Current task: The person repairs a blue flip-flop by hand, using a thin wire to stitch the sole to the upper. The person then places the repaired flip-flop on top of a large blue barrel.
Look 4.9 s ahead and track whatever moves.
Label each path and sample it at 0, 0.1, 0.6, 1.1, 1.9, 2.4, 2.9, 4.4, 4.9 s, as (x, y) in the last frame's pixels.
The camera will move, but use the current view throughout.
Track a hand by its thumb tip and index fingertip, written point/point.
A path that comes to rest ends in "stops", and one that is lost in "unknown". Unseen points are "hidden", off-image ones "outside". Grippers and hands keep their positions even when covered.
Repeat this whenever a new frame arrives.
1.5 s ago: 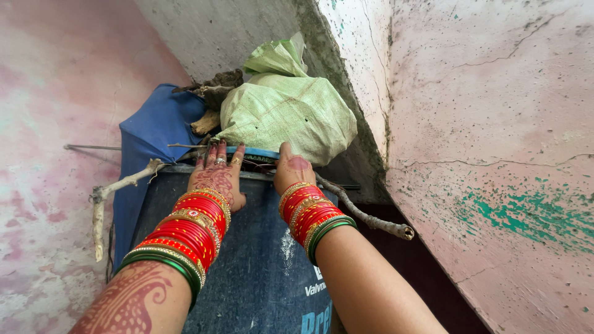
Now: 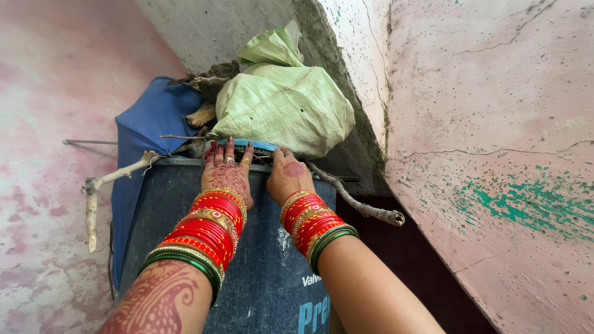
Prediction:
blue flip-flop: (254, 146) (255, 145) (256, 146) (252, 147) (264, 157) stops
left hand: (245, 195)/(248, 144) (247, 194)/(249, 144) (243, 192)/(249, 146) (244, 196)/(249, 148) (252, 206)/(261, 160) (253, 217)/(262, 171) (239, 228)/(257, 180) (260, 261)/(265, 222) (250, 273)/(255, 235)
right hand: (277, 172)/(279, 153) (278, 173)/(279, 153) (282, 179)/(278, 144) (279, 191)/(279, 148) (286, 219)/(286, 160) (297, 231)/(299, 178) (302, 244)/(303, 194) (271, 259)/(280, 223) (263, 270)/(272, 233)

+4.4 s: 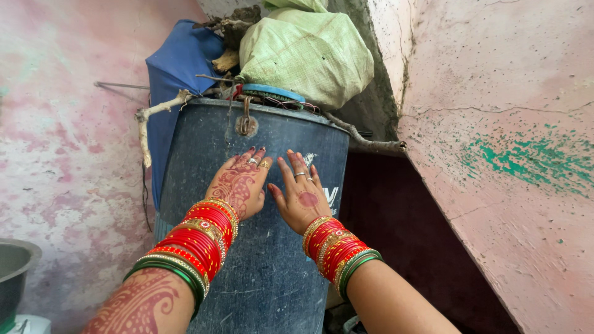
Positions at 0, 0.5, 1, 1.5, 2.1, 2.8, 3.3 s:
left hand: (261, 189)/(267, 157) (252, 200)/(257, 168) (239, 210)/(245, 180) (214, 236)/(218, 203) (200, 257)/(205, 222) (190, 287)/(194, 251) (185, 306)/(190, 267)
right hand: (271, 187)/(281, 158) (264, 196)/(274, 167) (255, 201)/(267, 169) (229, 225)/(244, 193) (218, 250)/(225, 213) (202, 285)/(203, 249) (201, 307)/(200, 268)

